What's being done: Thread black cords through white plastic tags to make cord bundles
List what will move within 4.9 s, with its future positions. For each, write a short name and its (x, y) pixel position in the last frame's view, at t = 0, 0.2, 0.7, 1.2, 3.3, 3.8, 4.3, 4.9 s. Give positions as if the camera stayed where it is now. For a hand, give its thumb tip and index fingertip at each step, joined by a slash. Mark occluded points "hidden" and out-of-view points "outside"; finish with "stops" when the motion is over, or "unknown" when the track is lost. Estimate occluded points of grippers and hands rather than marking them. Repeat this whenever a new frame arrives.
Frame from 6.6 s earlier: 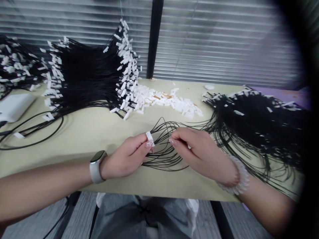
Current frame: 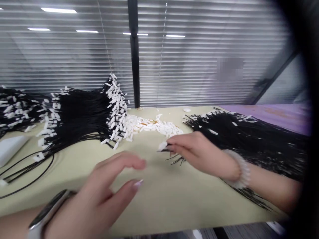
black cord bundle with white tags: (168, 148) (153, 162) (164, 166) (168, 172) (160, 159) (147, 178) (148, 179) (149, 184)
small white plastic tag: hidden hidden hidden hidden (136, 160) (137, 164) (138, 163) (140, 165)
left hand: (133, 180)/(139, 163) (152, 165)/(153, 161) (125, 175)/(126, 176) (144, 177)/(145, 166) (142, 166)/(143, 169) (139, 169)/(143, 173) (139, 169)/(139, 178) (141, 171)/(140, 182)
right hand: (174, 147)/(170, 151) (153, 159)/(155, 169) (213, 157)/(205, 145) (171, 141)/(174, 140) unknown

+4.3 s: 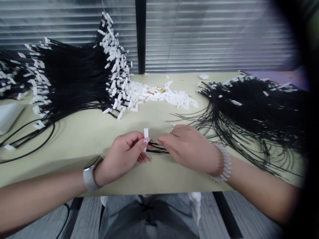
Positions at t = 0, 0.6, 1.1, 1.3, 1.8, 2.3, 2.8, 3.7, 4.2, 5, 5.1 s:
black cord bundle with white tags: (158, 149) (159, 153) (175, 148) (176, 148) (167, 151) (166, 152) (166, 151) (166, 152) (167, 153) (155, 142) (154, 142)
left hand: (149, 139)/(148, 147) (151, 140)/(149, 151) (148, 135)/(149, 144) (148, 135)/(149, 144) (148, 135)/(149, 145) (148, 136)/(149, 146) (148, 135)/(149, 146) (149, 137)/(149, 147) (148, 138)/(149, 147) (147, 135)/(145, 145) (145, 133)/(145, 144)

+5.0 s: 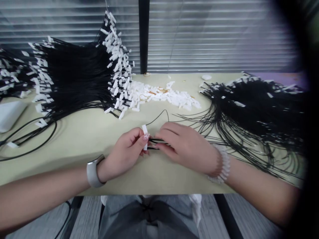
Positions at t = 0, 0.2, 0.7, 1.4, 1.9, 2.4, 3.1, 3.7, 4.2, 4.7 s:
black cord bundle with white tags: (157, 143) (155, 142) (158, 146) (177, 146) (168, 149) (168, 150) (166, 151) (165, 156) (163, 135) (158, 145)
small white plastic tag: (145, 129) (143, 128) (146, 131) (148, 132) (148, 133) (149, 135) (148, 136) (150, 140) (131, 120) (144, 129)
left hand: (148, 135)/(146, 146) (147, 133)/(147, 144) (151, 137)/(148, 147) (150, 137)/(149, 148) (151, 139)/(150, 149) (152, 141)/(148, 151) (152, 142)/(150, 152) (153, 145)/(149, 156) (138, 124)/(140, 130) (148, 135)/(149, 142)
right hand: (157, 143)/(157, 140) (158, 144)/(163, 143) (164, 141)/(167, 144) (240, 74)/(237, 58) (169, 129)/(170, 133) (169, 128)/(171, 134) (164, 133)/(164, 136) (161, 137)/(159, 139) (189, 146)/(203, 152) (162, 142)/(163, 148)

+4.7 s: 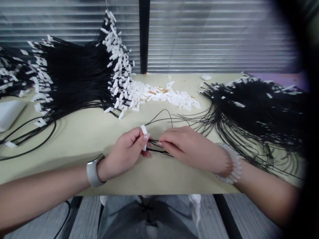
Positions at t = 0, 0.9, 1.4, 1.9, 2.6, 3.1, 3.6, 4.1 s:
black cord bundle with white tags: (158, 145) (176, 146) (170, 155) (170, 161) (170, 165) (172, 141) (155, 137) (155, 138)
small white plastic tag: (144, 129) (144, 130) (146, 132) (150, 137) (150, 140) (138, 124) stops
left hand: (148, 135)/(149, 142) (149, 134)/(149, 143) (150, 137)/(149, 147) (153, 142)/(151, 153) (153, 146)/(150, 158) (142, 126)/(146, 135) (144, 129)/(145, 138) (145, 130)/(145, 140)

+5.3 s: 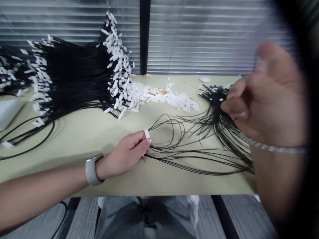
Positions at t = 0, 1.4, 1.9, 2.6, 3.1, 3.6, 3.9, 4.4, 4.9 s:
black cord bundle with white tags: (175, 150) (172, 153) (170, 160) (167, 135) (166, 136) (170, 138) (167, 147) (169, 154) (169, 160)
small white plastic tag: (147, 134) (150, 139) (150, 141) (134, 124) (135, 123) (137, 126) (142, 130) (145, 133) (149, 138)
left hand: (151, 140)/(151, 149) (153, 145)/(152, 154) (154, 146)/(150, 156) (140, 125)/(142, 132) (139, 125)/(142, 133) (141, 128)/(145, 135) (146, 135)/(148, 144) (147, 137)/(149, 148) (151, 143)/(149, 154)
right hand: (242, 79)/(258, 47) (170, 137)/(172, 143) (162, 137)/(162, 142) (185, 125)/(191, 132) (183, 125)/(183, 127) (209, 105)/(218, 75) (173, 130)/(168, 130) (172, 135)/(170, 135) (165, 137)/(163, 138)

